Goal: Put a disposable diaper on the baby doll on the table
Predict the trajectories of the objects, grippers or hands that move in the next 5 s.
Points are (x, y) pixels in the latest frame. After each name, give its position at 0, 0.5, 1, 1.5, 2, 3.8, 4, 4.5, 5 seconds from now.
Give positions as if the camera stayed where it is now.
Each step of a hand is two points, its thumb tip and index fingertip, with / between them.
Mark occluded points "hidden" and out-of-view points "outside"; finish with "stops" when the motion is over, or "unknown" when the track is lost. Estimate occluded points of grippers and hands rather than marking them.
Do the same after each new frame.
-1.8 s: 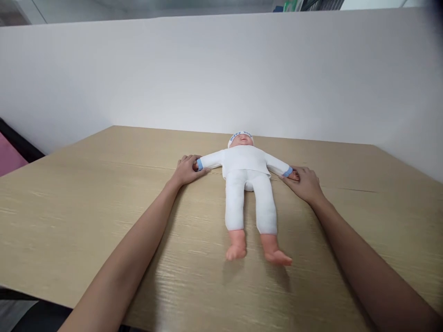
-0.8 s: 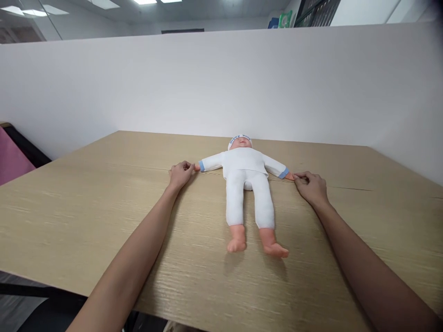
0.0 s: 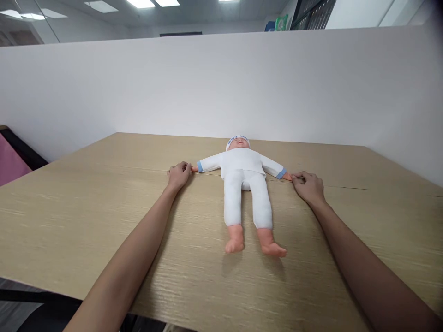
left hand: (190, 165)/(191, 170) (191, 164)/(191, 170) (191, 163)/(190, 172) (191, 163)/(191, 170) (187, 173)/(190, 176) unknown
right hand: (293, 177)/(293, 178) (294, 177)/(292, 176) (294, 177)/(293, 177) (295, 177)/(293, 177) (304, 185)/(303, 186) outside outside outside outside

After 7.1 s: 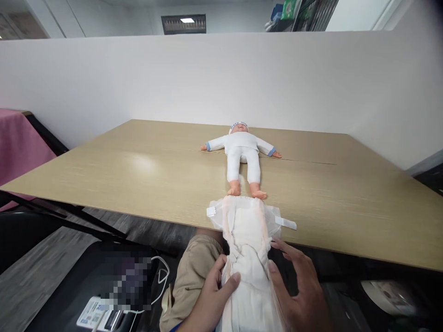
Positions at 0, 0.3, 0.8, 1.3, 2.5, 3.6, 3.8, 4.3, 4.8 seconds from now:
baby doll in white outfit: (242, 148) (242, 148) (242, 148) (242, 148) (244, 134) (238, 146) stops
white disposable diaper: (248, 258) (243, 242) (238, 224) (240, 229) (238, 193) (236, 173) stops
left hand: (240, 273)/(240, 263) (236, 277)/(232, 272) (210, 211)/(209, 203) (212, 191)/(217, 178) (255, 127)/(258, 120) (238, 162)/(246, 148) (219, 174)/(228, 164) (207, 179)/(227, 168) (224, 179)/(227, 171)
right hand: (271, 264)/(274, 243) (228, 226)/(228, 204) (227, 225)/(227, 203) (231, 224)/(228, 205) (228, 169)/(225, 160) (252, 164)/(248, 152) (262, 174)/(252, 173) (260, 178)/(249, 176) (258, 176)/(249, 172)

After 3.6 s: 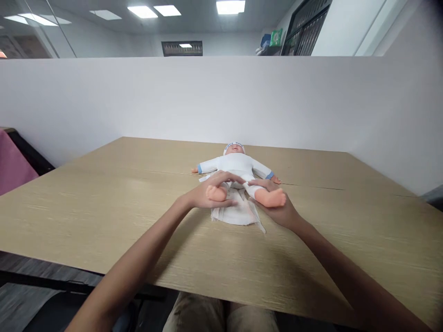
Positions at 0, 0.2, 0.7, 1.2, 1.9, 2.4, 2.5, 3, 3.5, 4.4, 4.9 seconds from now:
baby doll in white outfit: (236, 172) (236, 171) (235, 174) (235, 186) stops
white disposable diaper: (235, 208) (235, 208) (235, 208) (235, 208) (239, 187) (235, 176) (235, 180) (235, 191) (234, 198) (235, 195) (228, 198)
left hand: (238, 205)/(246, 185) (214, 213)/(225, 200) (201, 215)/(225, 204) (220, 219)/(224, 207) (225, 179)/(226, 178) (229, 158)/(228, 165) (229, 161)/(228, 168) (224, 164)/(222, 164) (256, 189)/(252, 181) (247, 192)/(246, 164) (205, 193)/(199, 194)
right hand: (255, 201)/(249, 185) (267, 211)/(255, 210) (264, 214)/(251, 212) (262, 214)/(251, 207) (255, 182)/(251, 187) (245, 162)/(241, 166) (245, 165)/(241, 169) (259, 178)/(262, 181) (263, 196)/(271, 199) (250, 190)/(242, 179) (225, 179)/(233, 181)

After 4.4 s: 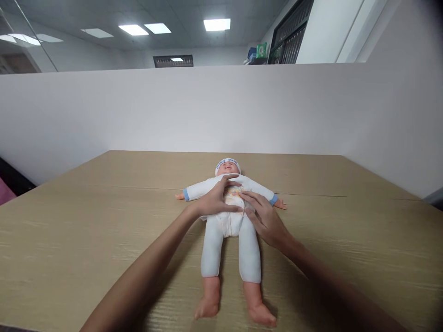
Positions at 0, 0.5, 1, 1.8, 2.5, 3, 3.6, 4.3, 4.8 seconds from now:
left hand: (244, 212)/(241, 179) (198, 212)/(191, 213) (215, 189)/(202, 201) (220, 209)/(217, 214) (234, 240)/(224, 241) (232, 240)/(226, 238) (231, 241)/(219, 227) (228, 234)/(225, 228) (226, 230)/(221, 227)
right hand: (247, 208)/(238, 195) (219, 196)/(228, 198) (215, 200)/(228, 198) (229, 203)/(232, 200) (239, 241)/(241, 238) (236, 243)/(240, 236) (236, 241)/(243, 235) (242, 232)/(244, 233) (245, 231)/(249, 228)

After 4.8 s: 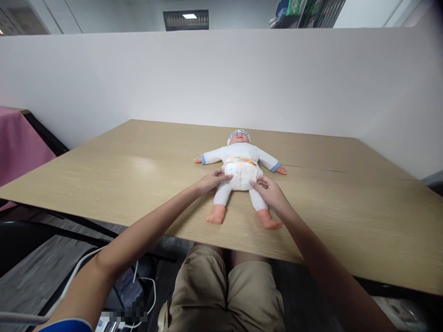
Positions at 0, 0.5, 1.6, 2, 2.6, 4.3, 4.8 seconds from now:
baby doll in white outfit: (240, 164) (240, 163) outside (240, 319) (239, 310) (233, 314) (233, 314)
white disposable diaper: (242, 174) (241, 173) outside outside outside outside outside
left hand: (236, 177)/(230, 178) (218, 167)/(214, 158) outside/(214, 331) (157, 312)/(158, 327) (120, 281)/(117, 290) unknown
right hand: (249, 181)/(252, 182) (271, 170)/(274, 165) (278, 307)/(254, 278) (250, 287)/(243, 278) (254, 282)/(245, 272) (242, 299)/(237, 301) (242, 298)/(237, 301)

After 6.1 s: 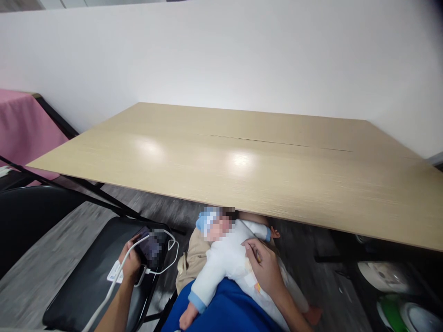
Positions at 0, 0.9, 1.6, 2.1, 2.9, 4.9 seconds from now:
white disposable diaper: (258, 286) (261, 278) (260, 281) (260, 280) (265, 279) hidden
right hand: (247, 245)/(243, 249) (254, 270)/(256, 272) (257, 269)/(263, 272) (254, 269)/(261, 281) (269, 252)/(265, 254) unknown

